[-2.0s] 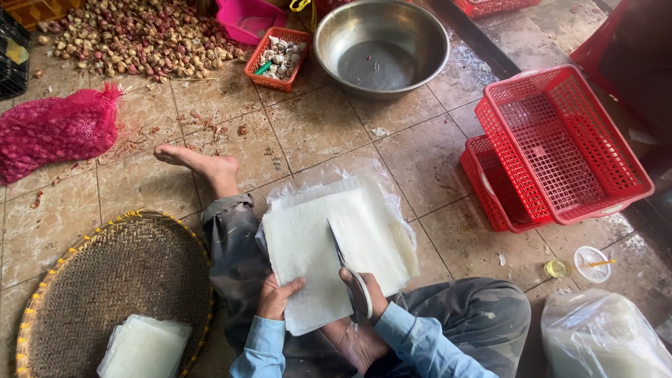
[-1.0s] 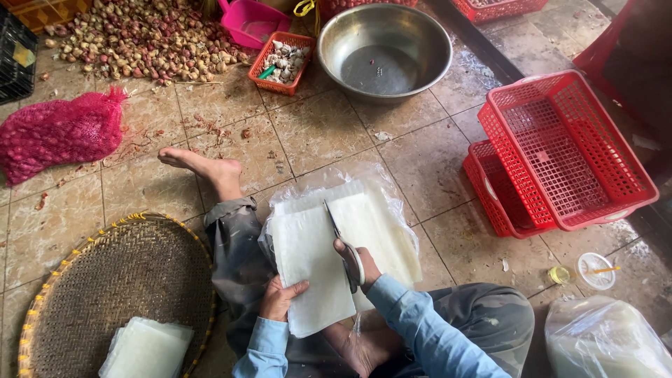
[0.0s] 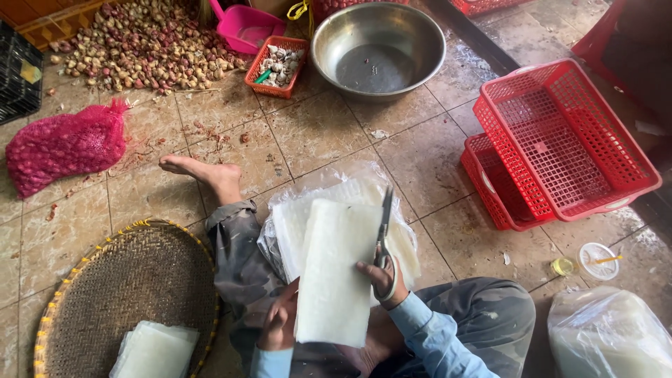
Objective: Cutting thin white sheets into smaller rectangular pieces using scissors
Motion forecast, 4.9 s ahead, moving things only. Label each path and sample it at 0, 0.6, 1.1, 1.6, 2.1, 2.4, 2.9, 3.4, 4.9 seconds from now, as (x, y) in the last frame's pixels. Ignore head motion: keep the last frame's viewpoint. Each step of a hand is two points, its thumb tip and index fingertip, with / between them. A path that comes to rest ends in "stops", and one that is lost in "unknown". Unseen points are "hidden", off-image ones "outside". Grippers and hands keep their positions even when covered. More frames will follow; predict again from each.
scissors with white handles: (382, 244) (390, 254) (398, 323) (371, 309) (370, 311) (371, 311) (366, 305) (362, 301) (350, 290)
bunch of thin white sheets: (338, 273) (337, 266) (313, 249) (335, 262) (336, 264) (338, 264) (338, 267) (334, 271) (296, 280)
left hand: (287, 314)/(305, 277) (321, 300)/(310, 288) (287, 280)/(279, 266) (308, 287)/(303, 274) (309, 290)/(305, 276) (311, 289)/(306, 274) (314, 293)/(310, 279) (315, 292)/(308, 276) (295, 292)/(291, 280)
right hand: (362, 267)/(361, 251) (363, 275)/(362, 262) (402, 354)/(396, 334) (373, 336)/(368, 324) (371, 334)/(375, 333) (367, 329)/(378, 340) (364, 321)/(369, 329) (366, 322)/(365, 326) (354, 306)/(357, 318)

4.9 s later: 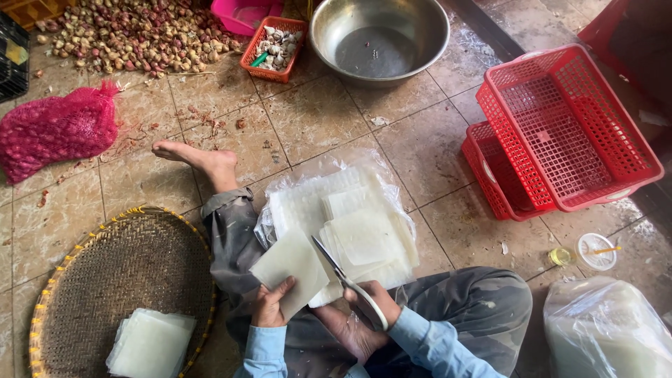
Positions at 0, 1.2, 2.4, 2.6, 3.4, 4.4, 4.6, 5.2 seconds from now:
scissors with white handles: (345, 280) (376, 228) (381, 234) (368, 254) (443, 219) (418, 284) (410, 286) (412, 283)
bunch of thin white sheets: (291, 271) (346, 245) (349, 290) (350, 311) (344, 309) (349, 316) (347, 318) (348, 328)
left hand: (290, 282)/(286, 271) (348, 253)/(320, 241) (337, 300)/(334, 283) (337, 320)/(332, 299) (334, 320)/(333, 303) (328, 333)/(331, 325) (323, 334)/(329, 330) (317, 341)/(323, 337)
right hand: (350, 297)/(352, 308) (375, 248)/(385, 241) (375, 258)/(376, 242) (369, 278)/(370, 267) (427, 242)/(428, 224) (399, 308)/(407, 299) (395, 315)/(401, 307) (390, 308)/(396, 301)

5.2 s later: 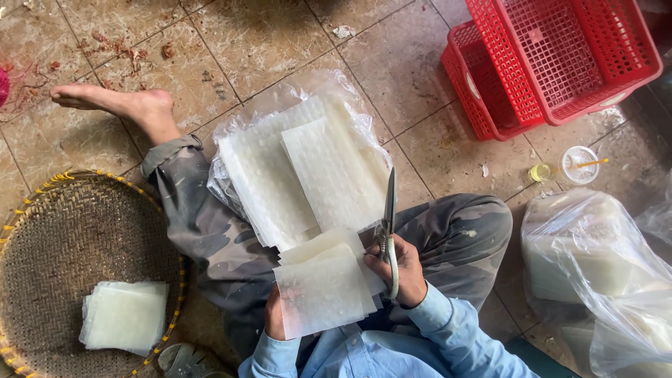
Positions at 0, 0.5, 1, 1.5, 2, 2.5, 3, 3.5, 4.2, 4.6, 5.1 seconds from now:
scissors with white handles: (388, 233) (386, 244) (375, 274) (379, 285) (371, 290) (365, 281) (401, 187) (370, 173) (390, 198) (368, 223) (354, 235)
bunch of thin white sheets: (326, 286) (330, 294) (326, 311) (324, 314) (283, 314) (135, 315) (100, 325) (113, 324) stops
bunch of thin white sheets: (329, 174) (329, 174) (329, 174) (329, 174) (329, 174) (329, 174) (329, 174) (324, 177) (338, 197) (316, 212) (306, 216)
left hand: (296, 297)/(302, 291) (252, 306)/(286, 300) (300, 335)/(298, 302) (296, 326)/(302, 314) (267, 341)/(258, 325) (123, 334)/(113, 344) (131, 308)/(105, 314) (331, 225)/(309, 209) (314, 245)/(307, 226) (290, 256)/(290, 241) (300, 251)/(288, 246)
right hand: (367, 262)/(373, 254) (369, 269)/(373, 254) (362, 299)/(363, 286) (363, 311)/(361, 303) (360, 314)/(350, 300) (361, 307)/(353, 295) (389, 207)/(395, 193) (371, 194)/(387, 183) (370, 227)/(380, 215) (340, 244)/(352, 240) (330, 256)/(342, 253)

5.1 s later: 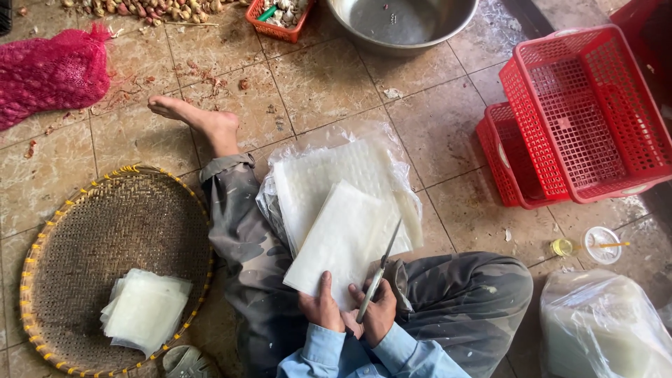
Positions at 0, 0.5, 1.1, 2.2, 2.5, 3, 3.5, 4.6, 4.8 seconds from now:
scissors with white handles: (379, 273) (388, 298) (362, 288) (357, 277) (355, 263) (341, 241) (341, 244) (363, 218) (371, 222)
bunch of thin white sheets: (341, 244) (309, 233) (324, 227) (337, 231) (336, 233) (321, 239) (298, 244) (343, 236) (340, 239)
left hand: (327, 276)/(316, 270) (278, 253)/(267, 249) (291, 248)/(285, 241) (303, 251)/(297, 240) (304, 251)/(301, 240) (306, 245)/(296, 241) (298, 244)/(286, 241) (343, 233)/(311, 216) (339, 240)/(308, 221)
right hand: (353, 289)/(364, 288) (389, 318)/(382, 317) (361, 306)/(355, 303) (353, 295)/(356, 305) (333, 287)/(341, 282) (341, 242)/(344, 265) (342, 242)/(352, 277) (370, 242)/(373, 224) (372, 243)/(380, 218)

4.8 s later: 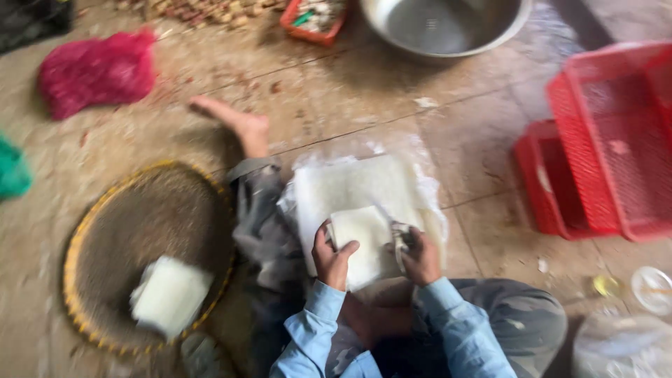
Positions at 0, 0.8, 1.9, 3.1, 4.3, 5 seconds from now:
scissors with white handles: (397, 231) (431, 230) (420, 215) (390, 298) (383, 281) (379, 275)
bunch of thin white sheets: (362, 245) (176, 291) (171, 287) stops
bunch of large translucent white sheets: (357, 192) (357, 192) (365, 212) (363, 199) (386, 227) (373, 246)
left hand: (361, 247)/(333, 223) (159, 303)/(123, 321) (333, 246)/(325, 226) (318, 239)/(314, 219) (328, 262)/(325, 240) (320, 272)/(318, 250)
right hand: (395, 252)/(407, 228) (418, 251)/(426, 232) (418, 238)/(428, 228) (385, 318)/(382, 309) (377, 296)/(375, 308) (381, 281)/(369, 304)

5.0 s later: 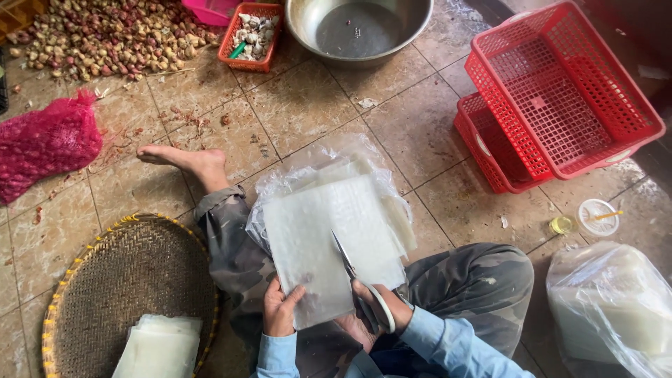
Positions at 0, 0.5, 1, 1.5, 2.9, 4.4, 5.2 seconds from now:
scissors with white handles: (355, 277) (348, 266) (343, 249) (338, 238) (402, 276) (365, 307) (370, 311)
bunch of large translucent white sheets: (333, 249) (332, 251) (322, 258) (313, 270) (362, 266) (330, 255) (332, 254)
left hand: (301, 291)/(295, 271) (303, 295)/(298, 276) (308, 302)/(303, 282) (310, 305)/(306, 286) (154, 167)/(157, 180) (300, 291)/(295, 282) (303, 291)/(297, 281)
right hand: (357, 282)/(353, 308) (347, 273)/(339, 291) (341, 257)/(341, 277) (334, 242)/(344, 266) (376, 297)/(387, 290) (374, 334)/(368, 320) (371, 336)/(378, 339)

